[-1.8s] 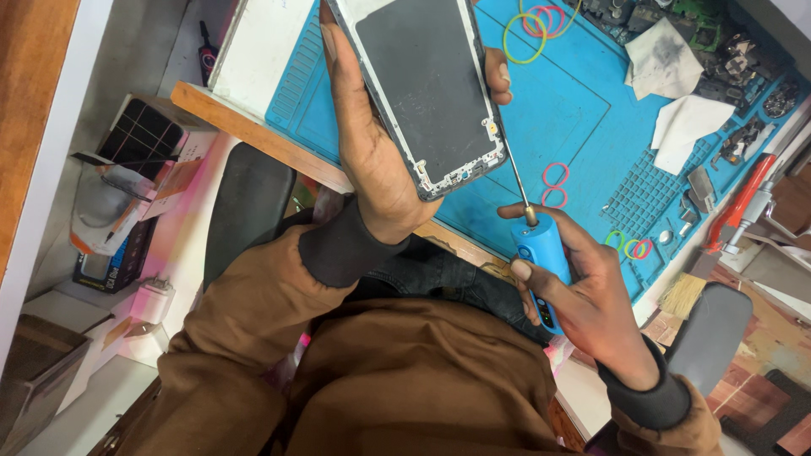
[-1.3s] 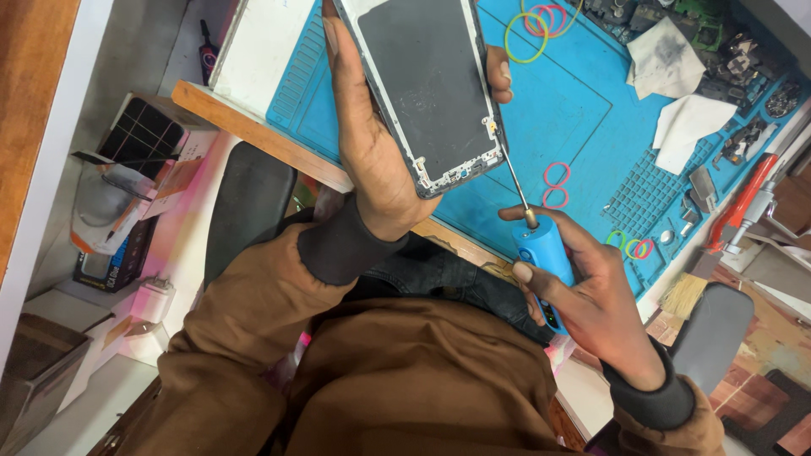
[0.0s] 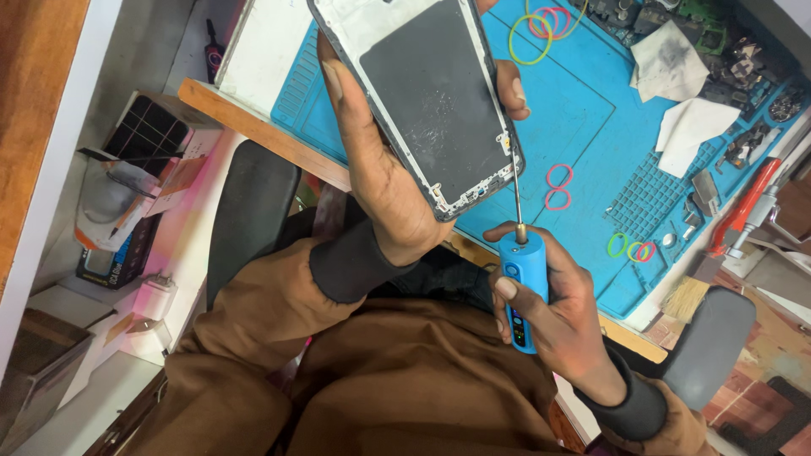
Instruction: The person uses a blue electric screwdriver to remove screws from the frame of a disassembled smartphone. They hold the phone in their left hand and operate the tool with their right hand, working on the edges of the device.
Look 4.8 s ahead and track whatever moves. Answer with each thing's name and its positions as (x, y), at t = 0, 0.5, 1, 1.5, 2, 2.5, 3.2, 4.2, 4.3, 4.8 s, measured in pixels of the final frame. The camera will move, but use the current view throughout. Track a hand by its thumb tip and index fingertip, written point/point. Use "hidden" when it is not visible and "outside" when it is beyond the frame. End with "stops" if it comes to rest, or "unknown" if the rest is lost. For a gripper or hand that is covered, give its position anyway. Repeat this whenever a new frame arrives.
disassembled smartphone frame: (422, 86) (422, 86) (423, 86) (421, 82) (417, 79) (434, 91) (435, 98) (455, 108) (454, 108) (448, 103)
left hand: (322, 80)/(465, 47) (343, 98)/(429, 40) (343, 100)/(417, 30) (343, 88)/(435, 37) (332, 62)/(459, 65) (356, 64)/(449, 21) (351, 75)/(466, 37) (375, 77)/(443, 10) (376, 79)/(438, 10) (365, 73)/(427, 0)

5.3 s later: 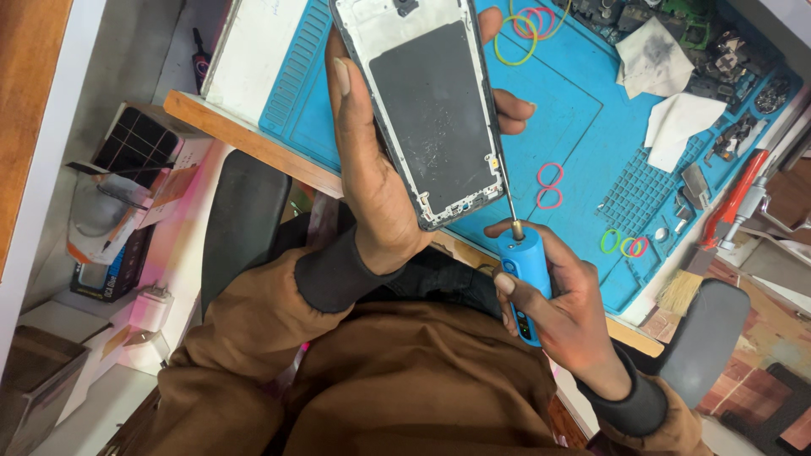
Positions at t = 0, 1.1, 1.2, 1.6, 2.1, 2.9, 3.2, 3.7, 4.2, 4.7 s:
disassembled smartphone frame: (424, 101) (442, 110) (443, 110) (459, 111) (472, 98) (474, 81) (467, 79) (454, 72) (453, 73) (464, 79)
blue electric screwdriver: (525, 275) (528, 272) (529, 273) (541, 265) (548, 259) (552, 252) (550, 254) stops
left hand: (339, 77)/outside (364, 94)/(423, 17) (362, 91)/(445, 26) (346, 88)/(516, 71) (371, 62)/(531, 76) (368, 42)/(530, 57) (362, 42)/(527, 55) (344, 31)/(513, 45) (345, 33)/(518, 43) (359, 33)/(528, 50)
right hand: (496, 279)/(492, 236) (498, 276)/(494, 235) (498, 275)/(494, 236) (511, 270)/(511, 225) (518, 261)/(518, 219) (521, 256)/(520, 216) (519, 257)/(517, 220) stops

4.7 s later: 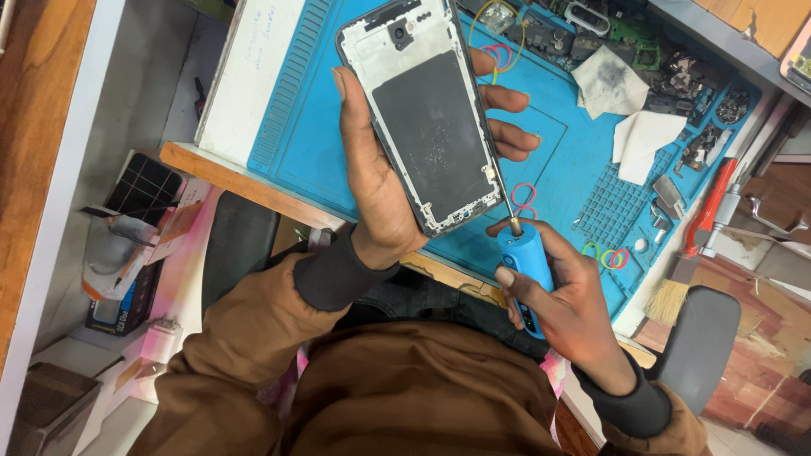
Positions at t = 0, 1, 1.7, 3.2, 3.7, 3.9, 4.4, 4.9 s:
disassembled smartphone frame: (423, 117) (420, 114) (429, 120) (441, 127) (453, 141) (455, 140) (448, 140) (445, 134)
blue electric screwdriver: (526, 269) (527, 271) (527, 269) (530, 268) (536, 262) (539, 260) (538, 255) (538, 241)
left hand: (326, 86)/(478, 87) (322, 83)/(478, 83) (333, 86)/(485, 89) (358, 90)/(500, 105) (402, 128)/(525, 105) (508, 170)/(515, 115) (507, 161)/(511, 116) (498, 150)/(496, 105)
right hand: (496, 274)/(493, 236) (498, 275)/(494, 239) (497, 274)/(494, 236) (501, 271)/(504, 229) (507, 268)/(511, 223) (509, 266)/(514, 220) (509, 261)/(515, 214) (508, 242)/(525, 196)

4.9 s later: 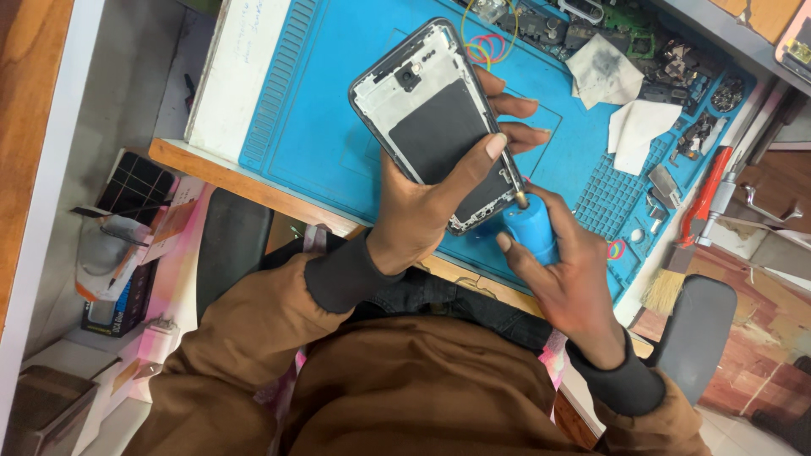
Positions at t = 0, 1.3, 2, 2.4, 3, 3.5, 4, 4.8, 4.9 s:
left hand: (493, 144)/(491, 97) (485, 143)/(478, 94) (486, 145)/(473, 91) (491, 153)/(484, 99) (493, 153)/(484, 102) (494, 158)/(483, 100) (496, 164)/(479, 99) (490, 159)/(468, 91) (492, 160)/(468, 87)
right hand: (505, 237)/(521, 190) (508, 249)/(507, 197) (504, 248)/(502, 202) (509, 245)/(511, 199) (506, 245)/(510, 199) (504, 245)/(510, 201) (503, 246)/(510, 199) (507, 247)/(513, 197) (508, 246)/(514, 193)

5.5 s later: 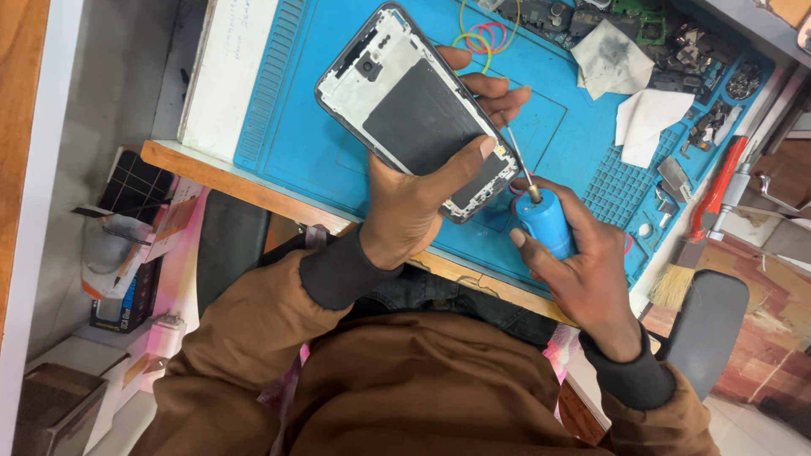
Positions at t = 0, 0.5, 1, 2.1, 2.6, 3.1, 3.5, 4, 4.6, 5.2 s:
left hand: (489, 146)/(462, 73) (485, 147)/(456, 64) (484, 148)/(457, 72) (486, 144)/(443, 74) (488, 145)/(440, 70) (488, 143)/(449, 71) (492, 149)/(459, 77) (498, 155)/(475, 87) (500, 154)/(478, 83) (479, 130)/(475, 83)

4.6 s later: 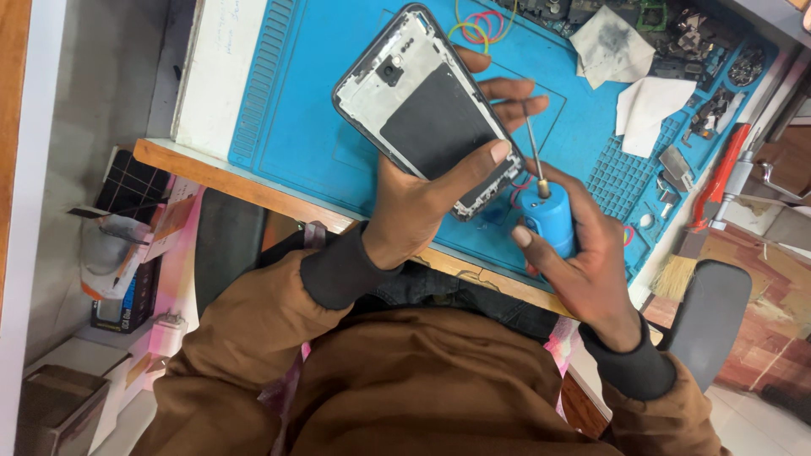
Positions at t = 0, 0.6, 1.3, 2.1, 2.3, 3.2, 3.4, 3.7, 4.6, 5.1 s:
disassembled smartphone frame: (430, 114) (428, 114) (426, 114) (430, 119) (434, 121) (438, 127) (440, 128) (446, 126) (449, 124) (469, 134)
blue electric screwdriver: (550, 222) (535, 227) (535, 224) (535, 226) (537, 225) (538, 226) (539, 227) (541, 228) (546, 228) (597, 228)
left hand: (500, 151)/(477, 78) (478, 127)/(474, 79) (488, 141)/(467, 78) (492, 149)/(470, 84) (498, 150)/(477, 86) (502, 159)/(491, 95) (505, 159)/(495, 99) (509, 156)/(505, 98) (512, 162)/(512, 99) (517, 176)/(525, 66)
right hand: (513, 233)/(525, 169) (510, 239)/(519, 184) (511, 236)/(516, 184) (509, 236)/(520, 179) (509, 234)/(521, 175) (511, 235)/(524, 177) (511, 236)/(525, 178) (514, 236)/(528, 178) (517, 235)/(533, 179) (550, 237)/(587, 177)

